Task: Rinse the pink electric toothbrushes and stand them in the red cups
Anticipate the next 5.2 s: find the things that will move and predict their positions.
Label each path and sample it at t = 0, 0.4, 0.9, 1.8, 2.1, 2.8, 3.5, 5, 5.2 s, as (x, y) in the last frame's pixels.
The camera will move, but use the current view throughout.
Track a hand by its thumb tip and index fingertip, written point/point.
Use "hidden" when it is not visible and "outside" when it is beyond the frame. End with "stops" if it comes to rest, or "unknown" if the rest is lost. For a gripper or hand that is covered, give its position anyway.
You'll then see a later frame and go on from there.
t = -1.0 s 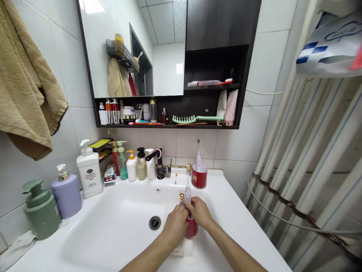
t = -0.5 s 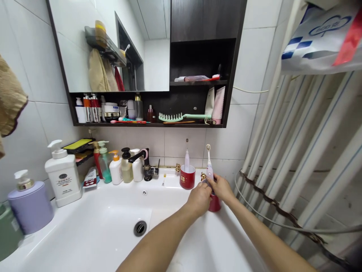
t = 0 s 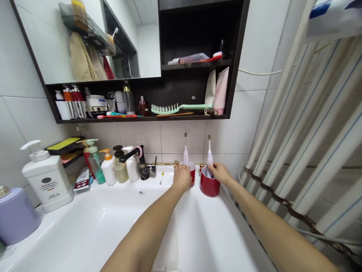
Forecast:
red cup with gold handle and emblem: (190, 175) (177, 206) (161, 231) (155, 223) stops
pink and blue electric toothbrush: (186, 159) (177, 187) (165, 198) (153, 246) (154, 247) (162, 232) (165, 228) (157, 250) (157, 249)
toothbrush head with yellow bristles: (186, 139) (180, 157) (176, 158) (136, 191) (137, 193) (164, 176) stops
toothbrush head with yellow bristles: (162, 177) (162, 177) (162, 177) (162, 177) (162, 177) (160, 176) (157, 175) (151, 188) (153, 186)
left hand: (192, 177)/(194, 172) (173, 209)/(177, 211) (159, 235)/(165, 233) (145, 199)/(147, 201) (145, 199)/(146, 201) (165, 179)/(165, 180) (159, 181)/(158, 182) (154, 197)/(155, 201) (156, 197)/(156, 201)
right hand: (208, 164)/(208, 163) (178, 181)/(181, 177) (165, 191)/(166, 187) (147, 242)/(145, 243) (149, 242)/(147, 245) (159, 230)/(156, 231) (161, 227)/(158, 226) (151, 234)/(151, 246) (151, 236)/(150, 241)

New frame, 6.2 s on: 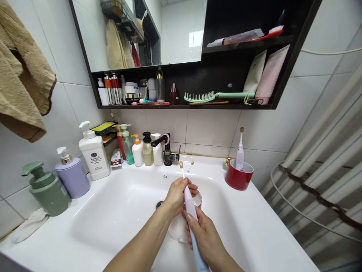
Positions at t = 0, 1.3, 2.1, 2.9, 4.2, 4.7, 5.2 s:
red cup with gold handle and emblem: (196, 201) (196, 201) (196, 201) (196, 201) (210, 170) (211, 165) (208, 164)
pink and blue electric toothbrush: (192, 221) (190, 222) (190, 222) (192, 223) (208, 155) (209, 149) (206, 149)
toothbrush head with yellow bristles: (182, 169) (178, 169) (181, 169) (184, 168) (205, 131) (206, 129) (203, 129)
left hand: (188, 178)/(190, 183) (183, 175)/(186, 177) (186, 176)/(188, 181) (190, 179)/(190, 182) (209, 172)/(210, 170) (212, 164)/(212, 161) (205, 180)/(205, 173)
right hand: (187, 213)/(183, 209) (186, 213)/(182, 212) (186, 213)/(183, 213) (187, 212)/(183, 214) (214, 163)/(216, 160) (218, 161)/(220, 157) (240, 174)/(242, 179)

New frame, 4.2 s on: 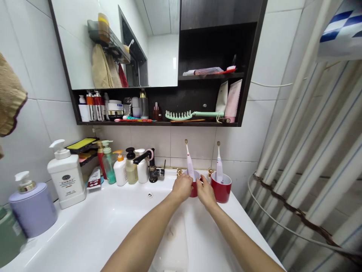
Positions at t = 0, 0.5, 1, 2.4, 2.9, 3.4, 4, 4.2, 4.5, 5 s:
red cup with gold handle: (221, 188) (221, 188) (220, 191) (175, 224) stops
pink electric toothbrush with cartoon print: (219, 172) (219, 172) (218, 173) (175, 227) (169, 248) (167, 246) stops
toothbrush head with yellow bristles: (218, 147) (218, 147) (215, 148) (152, 174) (155, 188) (152, 190) (151, 191) (150, 191) (150, 191) (153, 191)
left hand: (192, 187)/(192, 185) (195, 178)/(195, 175) (188, 196)/(188, 188) (160, 195)/(163, 197) (162, 198)/(162, 197) (159, 198)/(158, 198) (158, 199)/(156, 199) (157, 199)/(156, 199) (157, 199)/(156, 200) (160, 198)/(159, 199)
right hand: (196, 178)/(198, 174) (200, 176)/(201, 170) (219, 188)/(222, 192) (171, 233)/(170, 224) (165, 244)/(167, 254) (164, 243)/(166, 257) (163, 242)/(165, 256) (164, 242)/(165, 256) (164, 243)/(165, 257) (167, 240)/(169, 254)

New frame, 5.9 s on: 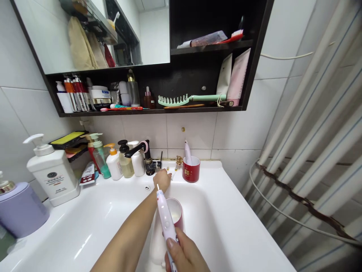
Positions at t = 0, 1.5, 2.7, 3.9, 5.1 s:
red cup with gold handle: (174, 216) (174, 216) (174, 216) (173, 227) (216, 178)
pink electric toothbrush with cartoon print: (168, 228) (160, 244) (162, 246) (170, 203) (219, 158)
toothbrush head with yellow bristles: (174, 174) (146, 181) (154, 184) (166, 160) (221, 135)
left hand: (171, 176)/(168, 176) (155, 190)/(153, 193) (157, 189)/(160, 196) (164, 238)/(171, 233) (213, 173)/(217, 178)
right hand: (169, 236)/(160, 236) (161, 239)/(160, 252) (163, 239)/(160, 251) (167, 199)/(167, 196) (216, 160)/(215, 159)

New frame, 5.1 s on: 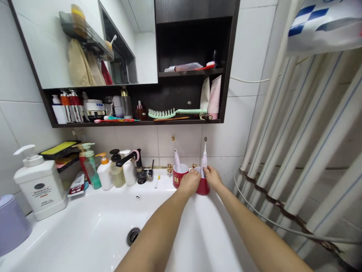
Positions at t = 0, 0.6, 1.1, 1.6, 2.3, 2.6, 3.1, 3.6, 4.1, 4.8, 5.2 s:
red cup with gold handle and emblem: (180, 177) (180, 191) (161, 229) (162, 224) stops
pink electric toothbrush with cartoon print: (204, 165) (196, 164) stops
pink and blue electric toothbrush: (177, 161) (178, 173) (168, 194) (161, 250) (155, 250) (147, 255) (153, 243) (155, 241) (153, 253) (155, 249) (157, 248)
toothbrush head with yellow bristles: (205, 144) (194, 143) stops
toothbrush head with yellow bristles: (174, 142) (177, 148) (177, 155) (144, 190) (137, 193) (136, 189) (163, 181) (158, 182) stops
toothbrush head with yellow bristles: (158, 181) (158, 181) (158, 181) (158, 181) (158, 181) (158, 181) (158, 181) (157, 180) (143, 190) (145, 188) (148, 189)
left hand: (198, 180)/(202, 184) (176, 194)/(178, 194) (154, 239)/(159, 235) (149, 203)/(153, 203) (143, 204)/(143, 203) (141, 199)/(143, 199) (164, 184)/(165, 186) (155, 186)/(155, 186) (143, 200)/(144, 201) (145, 199)/(147, 200) (148, 200)/(150, 202)
right hand: (202, 167)/(201, 166) (189, 173)/(190, 167) (162, 191)/(163, 191) (149, 240)/(146, 253) (142, 250)/(140, 254) (136, 264)/(136, 257) (145, 251)/(146, 234) (147, 248)/(148, 234) (143, 250)/(143, 255) (145, 247)/(145, 248) (146, 245)/(146, 252)

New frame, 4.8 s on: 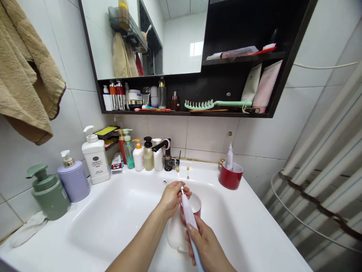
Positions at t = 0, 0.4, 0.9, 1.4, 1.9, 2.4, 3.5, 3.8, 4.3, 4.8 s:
toothbrush head with yellow bristles: (178, 174) (181, 175) (183, 176) (185, 176) (181, 175) (182, 175) (186, 174) stops
left hand: (182, 183)/(184, 184) (185, 185)/(186, 186) (188, 187)/(189, 188) (190, 187)/(191, 190) (189, 184)/(189, 187) (189, 185)/(191, 189) (191, 188)/(192, 192) (192, 188)/(191, 191) (190, 186)/(189, 188) (191, 186)/(190, 191)
right hand: (187, 221)/(184, 223) (189, 220)/(187, 227) (188, 221)/(188, 227) (189, 219)/(189, 226) (187, 221)/(185, 219) (186, 222)/(184, 219) (191, 216)/(185, 215) (189, 217)/(187, 215) (190, 219)/(186, 215) (188, 219)/(185, 221)

